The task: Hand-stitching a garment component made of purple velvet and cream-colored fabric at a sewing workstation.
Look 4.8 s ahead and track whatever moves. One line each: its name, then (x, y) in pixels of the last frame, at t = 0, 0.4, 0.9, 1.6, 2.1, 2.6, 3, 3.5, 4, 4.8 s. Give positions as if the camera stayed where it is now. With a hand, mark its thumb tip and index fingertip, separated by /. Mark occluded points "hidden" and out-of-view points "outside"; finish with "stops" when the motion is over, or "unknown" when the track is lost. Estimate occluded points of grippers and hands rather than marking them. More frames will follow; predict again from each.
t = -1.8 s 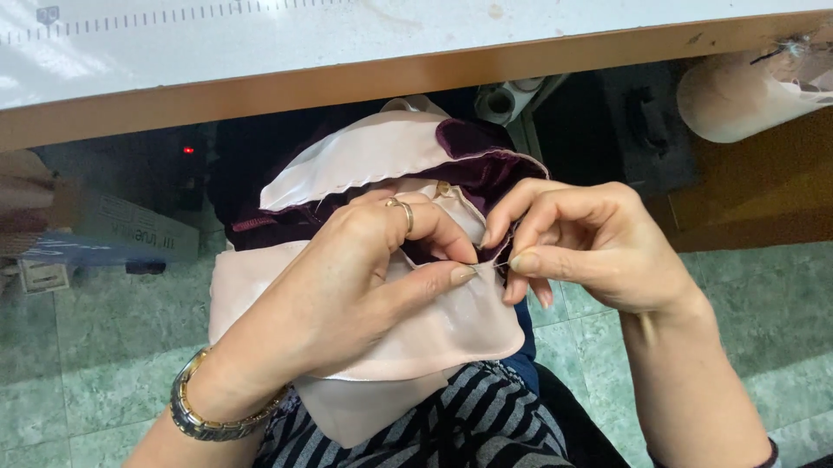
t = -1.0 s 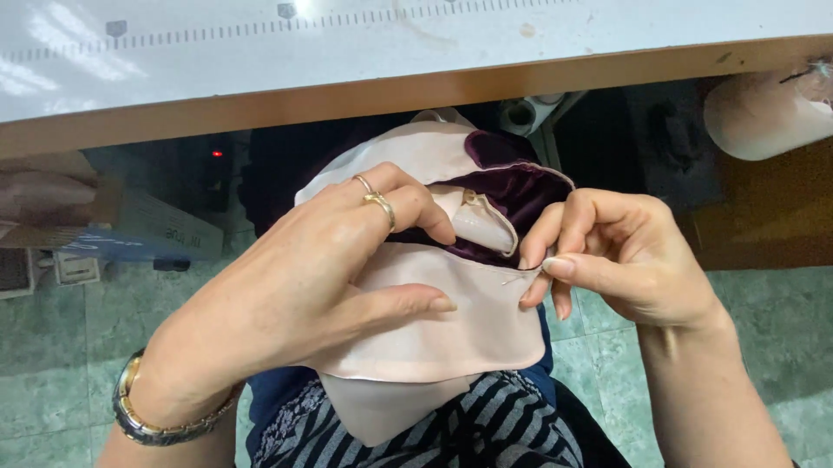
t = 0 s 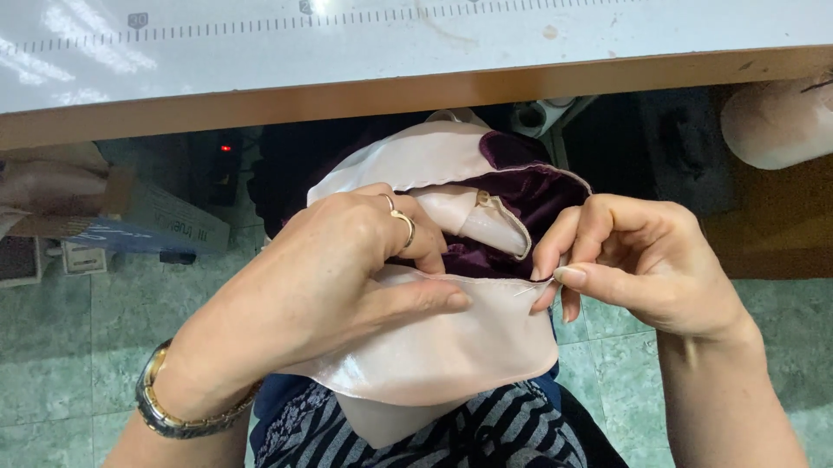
purple velvet and cream satin garment: (423, 276) (451, 265) (446, 266) (451, 269) (455, 271) (453, 268) (452, 268) (453, 268) (445, 269) (444, 270)
sewing needle: (540, 283) (597, 261) (590, 268) (581, 277) (577, 280) (578, 279) (576, 277) (576, 276) (568, 277) (564, 272)
left hand: (468, 302)/(422, 297) (528, 313)/(498, 294) (504, 280)/(461, 282) (493, 288)/(455, 285) (543, 310)/(527, 248) (539, 309)/(486, 269) (550, 336)/(517, 279) (552, 340)/(507, 305) (550, 297)/(520, 301) (546, 286)/(495, 289)
right hand: (561, 275)/(585, 279) (625, 252)/(644, 256) (618, 261)/(640, 266) (609, 270)/(633, 275) (602, 271)/(628, 277) (601, 271)/(630, 279) (600, 270)/(626, 274) (602, 269)/(628, 274) (595, 269)/(625, 272) (593, 262)/(618, 269)

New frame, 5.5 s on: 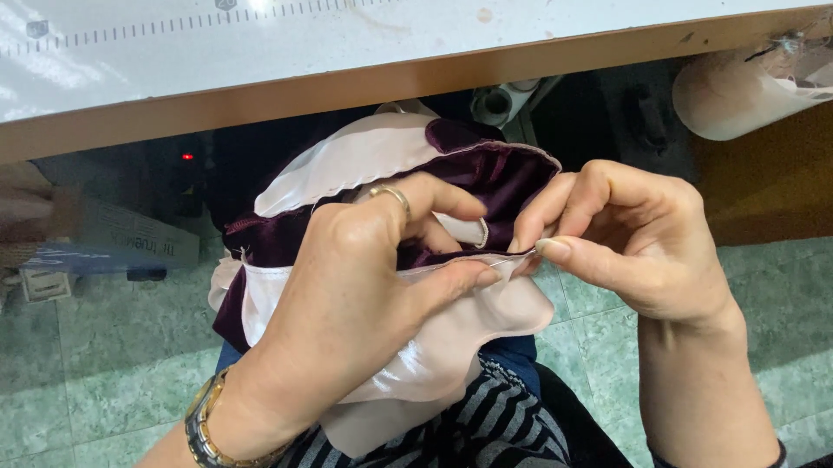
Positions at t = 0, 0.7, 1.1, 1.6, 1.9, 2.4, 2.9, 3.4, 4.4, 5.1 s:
left hand: (500, 276)/(476, 229) (501, 267)/(484, 267) (495, 264)/(482, 267) (497, 263)/(482, 265) (505, 262)/(485, 265) (490, 273)/(460, 229) (461, 277)/(435, 248) (457, 279)/(416, 240) (449, 297)/(381, 270) (454, 287)/(412, 298)
right hand: (543, 247)/(569, 254) (545, 243)/(570, 252) (548, 240)/(570, 254) (533, 252)/(552, 266) (523, 252)/(542, 264) (532, 248)/(552, 263) (534, 253)/(556, 267) (536, 251)/(560, 267) (539, 252)/(561, 270) (543, 252)/(564, 266)

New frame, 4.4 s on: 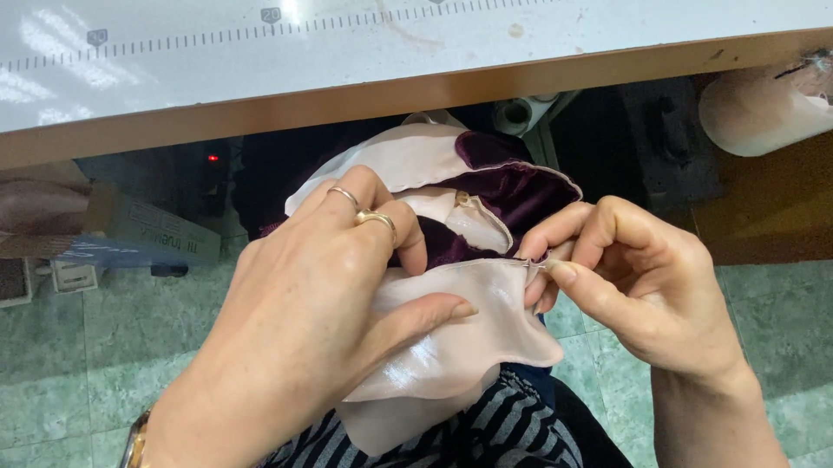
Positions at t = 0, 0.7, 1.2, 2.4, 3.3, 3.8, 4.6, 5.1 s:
left hand: (466, 309)/(400, 280) (472, 300)/(430, 309) (464, 269)/(441, 289) (446, 282)/(415, 305) (441, 281)/(415, 302) (444, 280)/(413, 300) (436, 272)/(454, 250) (429, 270)/(440, 268)

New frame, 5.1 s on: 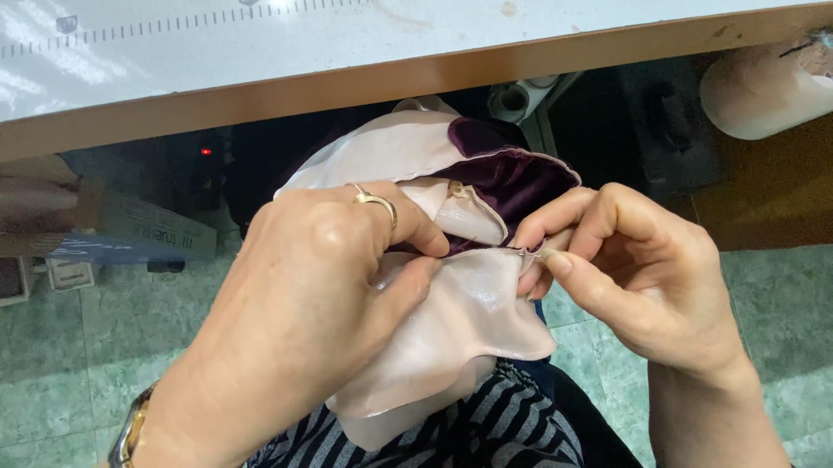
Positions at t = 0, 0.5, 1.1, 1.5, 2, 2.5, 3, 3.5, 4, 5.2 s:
sewing needle: (530, 254) (534, 252) (530, 231) (510, 248) (512, 252) (530, 242) stops
left hand: (418, 264)/(430, 262) (462, 261)/(475, 227) (488, 247)/(484, 206) (478, 271)/(474, 251) (484, 263)/(486, 257) (486, 281)/(478, 263) (485, 275)/(455, 275) (493, 280)/(466, 282) (492, 279)/(477, 291) (491, 259)/(454, 273)
right hand: (555, 260)/(576, 276) (557, 258)/(579, 274) (555, 236)/(583, 254) (531, 250)/(555, 267) (532, 255)/(557, 271) (557, 242)/(586, 259) (556, 241)/(584, 260) (556, 240)/(585, 260) (555, 242)/(584, 261) (550, 243)/(578, 259)

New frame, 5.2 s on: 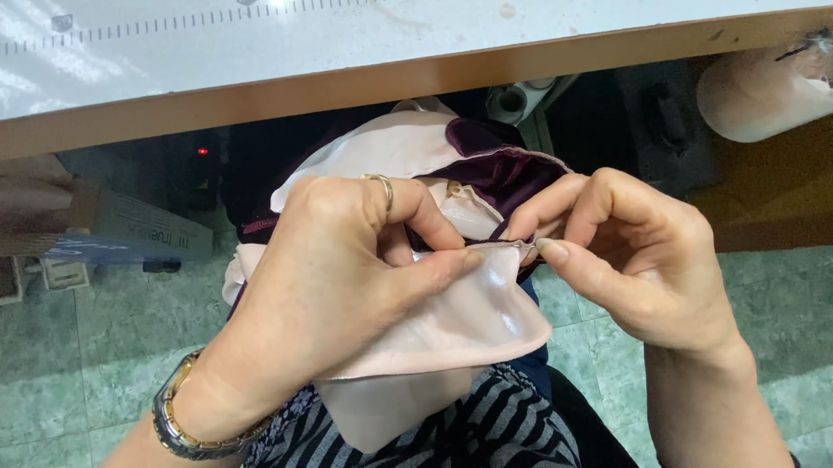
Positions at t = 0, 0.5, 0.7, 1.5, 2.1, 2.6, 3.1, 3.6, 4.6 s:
sewing needle: (522, 244) (518, 246) (518, 246) (513, 250) (512, 244) (503, 251) (506, 248) stops
left hand: (488, 260)/(452, 273) (472, 255)/(488, 242) (470, 255)/(478, 257) (472, 260)/(483, 268) (478, 261)/(470, 273) (484, 261)/(474, 270) (468, 285)/(460, 230) (472, 285)/(439, 276) (478, 294)/(450, 295)
right hand: (547, 244)/(574, 260) (544, 248)/(572, 264) (545, 245)/(572, 261) (537, 247)/(570, 259) (533, 247)/(568, 264) (521, 255)/(545, 273) (527, 254)/(553, 269) (526, 248)/(556, 267) (533, 251)/(560, 266)

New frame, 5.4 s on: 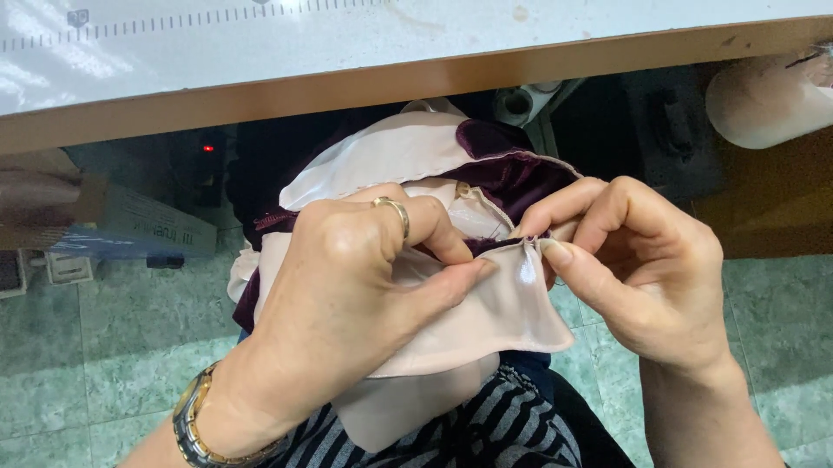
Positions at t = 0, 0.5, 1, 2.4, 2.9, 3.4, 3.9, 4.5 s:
sewing needle: (531, 241) (531, 242) (530, 243) (539, 242) (539, 247) (529, 247) (521, 249) (512, 250)
left hand: (486, 267)/(459, 278) (487, 269)/(459, 282) (491, 265)/(463, 237) (488, 261)/(453, 243) (489, 262)/(454, 248) (492, 261)/(458, 250) (488, 262)/(461, 258) (468, 266)/(460, 268)
right hand: (549, 247)/(582, 264) (549, 248)/(581, 267) (548, 250)/(580, 267) (561, 247)/(585, 257) (561, 250)/(585, 259) (549, 250)/(577, 260) (540, 256)/(570, 272) (531, 252)/(560, 271)

